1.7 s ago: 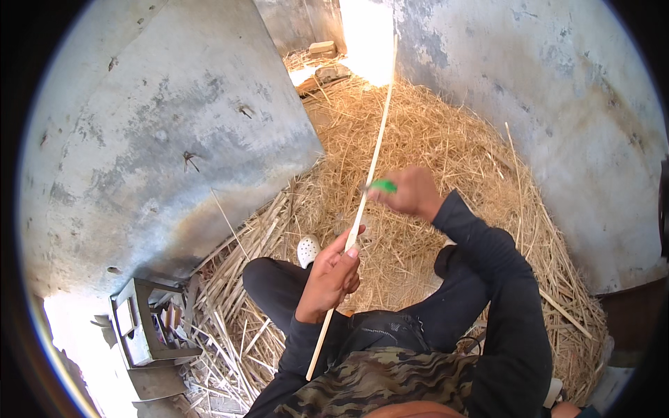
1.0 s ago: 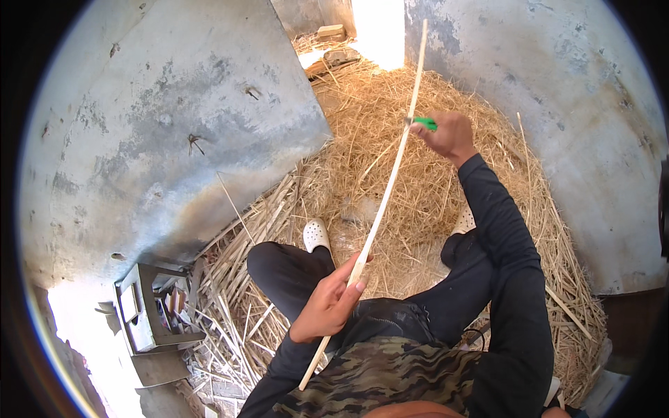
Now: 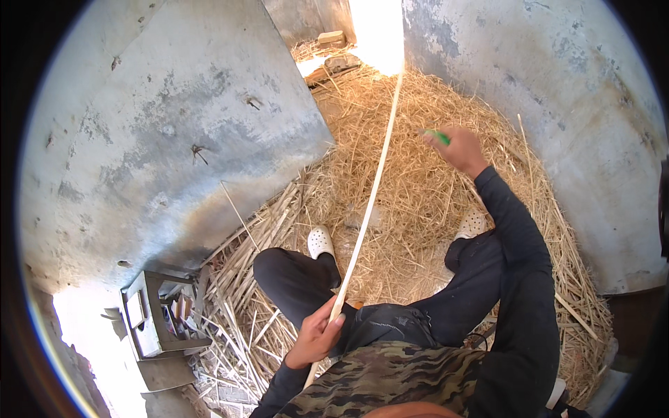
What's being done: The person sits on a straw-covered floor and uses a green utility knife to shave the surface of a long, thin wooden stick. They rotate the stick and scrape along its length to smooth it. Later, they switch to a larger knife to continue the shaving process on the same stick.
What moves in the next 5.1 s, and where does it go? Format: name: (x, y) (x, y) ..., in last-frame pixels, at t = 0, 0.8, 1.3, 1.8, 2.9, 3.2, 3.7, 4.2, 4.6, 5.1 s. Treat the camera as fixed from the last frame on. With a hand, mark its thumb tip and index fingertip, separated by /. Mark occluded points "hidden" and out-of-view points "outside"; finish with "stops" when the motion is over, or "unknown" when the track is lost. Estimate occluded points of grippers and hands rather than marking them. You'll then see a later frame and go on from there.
long thin wooden stick: (364, 228) (380, 210) (393, 231) (425, 259) (390, 179) (383, 186) (377, 205) (384, 220) (400, 241) (379, 255)
green utility knife: (441, 137) (408, 159) (435, 119) hidden (410, 176) (404, 181) (395, 199) (412, 164) (455, 113) (442, 129)
left hand: (343, 317)/(346, 296) (375, 277)/(369, 249) (382, 301)/(378, 268) (352, 361)/(356, 335) (388, 237)/(377, 207) (381, 244)/(371, 214) (376, 266)/(368, 238) (377, 291)/(373, 262) (369, 332)/(368, 302) (344, 349)/(342, 322)
right hand: (427, 141)/(444, 149) (391, 181)/(420, 176) (424, 118)/(435, 128) (495, 114)/(503, 140) (396, 190)/(427, 179) (388, 206)/(419, 180) (385, 212)/(411, 196) (402, 166)/(427, 169) (442, 113)/(460, 127) (510, 127)/(516, 152)

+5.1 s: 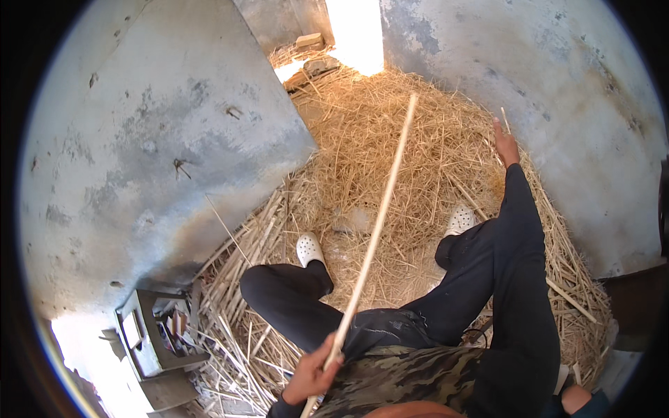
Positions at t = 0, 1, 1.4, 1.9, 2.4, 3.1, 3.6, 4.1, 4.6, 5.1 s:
long thin wooden stick: (368, 261) (361, 211) (352, 213) (377, 206) (361, 212) (350, 225) (360, 238) (377, 269) (353, 215) (356, 231)
green utility knife: (424, 128) (391, 171) (373, 192) (357, 203) (387, 157) (375, 187) (396, 145) (464, 110) (390, 195) (378, 179)
left hand: (342, 358)/(337, 331) (365, 245)/(364, 233) (359, 239)/(352, 222) (366, 249)/(358, 226) (362, 248)/(355, 232) (354, 261)/(348, 244) (353, 289)/(349, 272) (347, 346)/(347, 328) (352, 270)/(355, 253) (358, 279)/(358, 264)
right hand: (493, 120)/(499, 145) (379, 184)/(400, 178) (362, 213)/(395, 191) (354, 209)/(386, 203) (366, 185)/(399, 178) (361, 207)/(395, 196) (378, 164)/(410, 164) (450, 105)/(468, 126) (381, 206)/(412, 195) (366, 191)/(400, 189)

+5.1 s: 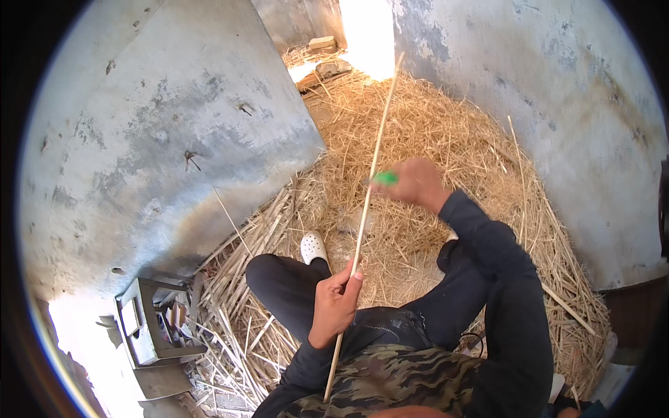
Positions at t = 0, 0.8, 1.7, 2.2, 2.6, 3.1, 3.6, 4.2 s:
long thin wooden stick: (362, 227) (372, 229) (373, 215) (360, 215) (359, 224) (384, 252) (365, 221) (355, 228)
green utility knife: (386, 179) (416, 117) (405, 171) (377, 202) (382, 190) (481, 121) (388, 188) (370, 229)
left hand: (361, 274)/(362, 259) (362, 298)/(359, 281) (367, 257)/(370, 242) (358, 275)/(352, 252) (355, 293)/(349, 269) (357, 325)/(359, 304) (360, 273)/(370, 269) (354, 287)/(355, 281)
right hand: (373, 189)/(406, 189) (404, 119)/(429, 131) (386, 194)/(418, 188) (368, 207)/(404, 195) (375, 189)/(402, 182) (463, 110)/(481, 134) (371, 214)/(403, 203) (362, 233)/(390, 219)

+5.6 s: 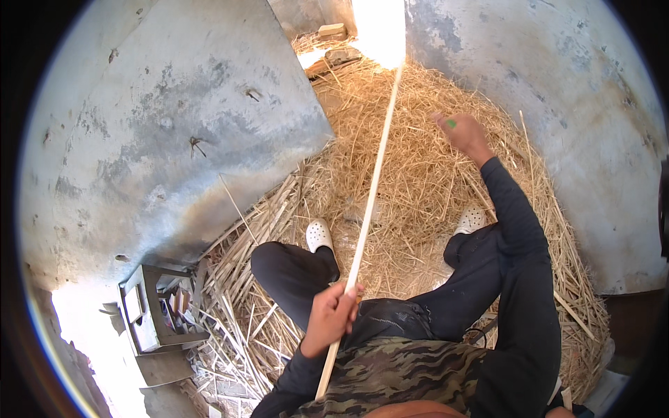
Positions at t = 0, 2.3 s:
long thin wooden stick: (367, 219) (394, 223)
green utility knife: (450, 123) (460, 104)
left hand: (355, 290)/(363, 291) (371, 304)/(379, 301)
right hand: (435, 121)/(454, 139) (445, 95)/(465, 116)

